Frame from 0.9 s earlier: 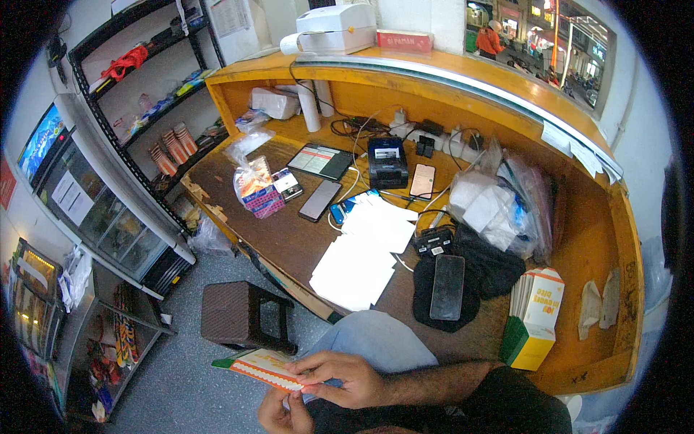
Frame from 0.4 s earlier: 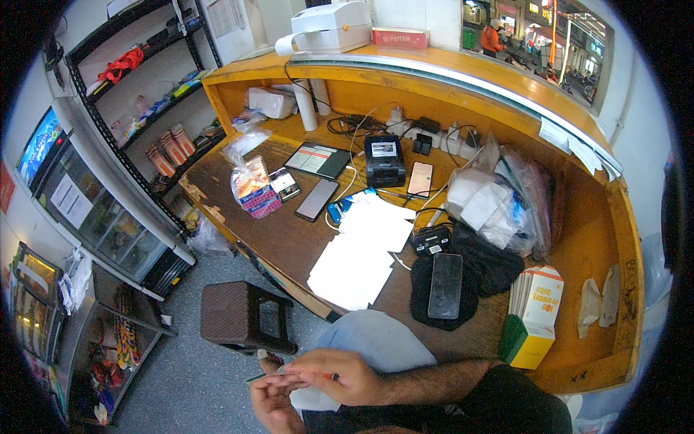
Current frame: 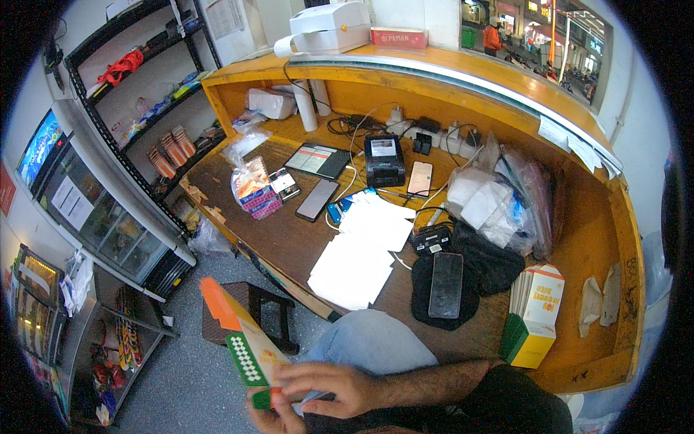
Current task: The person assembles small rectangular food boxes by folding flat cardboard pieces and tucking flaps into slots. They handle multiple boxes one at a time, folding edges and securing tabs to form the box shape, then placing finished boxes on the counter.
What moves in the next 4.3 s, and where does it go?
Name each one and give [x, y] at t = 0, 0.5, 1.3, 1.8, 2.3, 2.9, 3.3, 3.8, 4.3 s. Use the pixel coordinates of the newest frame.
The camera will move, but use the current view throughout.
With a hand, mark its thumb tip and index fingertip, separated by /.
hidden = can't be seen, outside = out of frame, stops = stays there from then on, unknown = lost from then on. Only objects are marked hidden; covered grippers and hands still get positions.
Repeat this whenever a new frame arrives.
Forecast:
flat cardboard food box, orange, yellow and green with white inside: [247, 340] [233, 383] [232, 383] [231, 368] [225, 347] [216, 377] [220, 388] [222, 360] [223, 372]
left hand: [278, 393]/[268, 382] [283, 400]/[269, 379] [294, 383]/[288, 377] [291, 382]/[283, 378] [292, 384]/[293, 383] [290, 390]/[290, 375] [293, 387]/[292, 378] [294, 385]/[295, 374] [294, 383]/[298, 376]
right hand: [303, 412]/[278, 384] [297, 396]/[271, 376] [302, 383]/[290, 369] [300, 384]/[294, 371] [300, 383]/[296, 374] [299, 391]/[298, 384] [300, 388]/[299, 380] [301, 387]/[302, 374] [302, 386]/[305, 377]

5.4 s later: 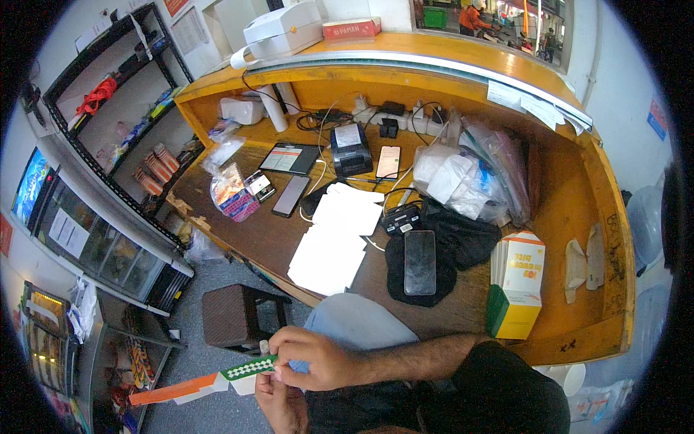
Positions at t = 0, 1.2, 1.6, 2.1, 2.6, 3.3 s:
flat cardboard food box, orange, yellow and green with white inside: [216, 381] [219, 386] [272, 398] [288, 384] [251, 349] [172, 322]
left hand: [280, 373]/[277, 361] [280, 399]/[258, 381] outside/[239, 429] [269, 393]/[264, 384] [245, 364]/[241, 359] [174, 342]/[185, 338]
right hand: [280, 374]/[286, 367] [299, 412]/[252, 371] [294, 348]/[271, 328] [291, 325]/[282, 318] [278, 343]/[279, 339] [192, 348]/[183, 334]

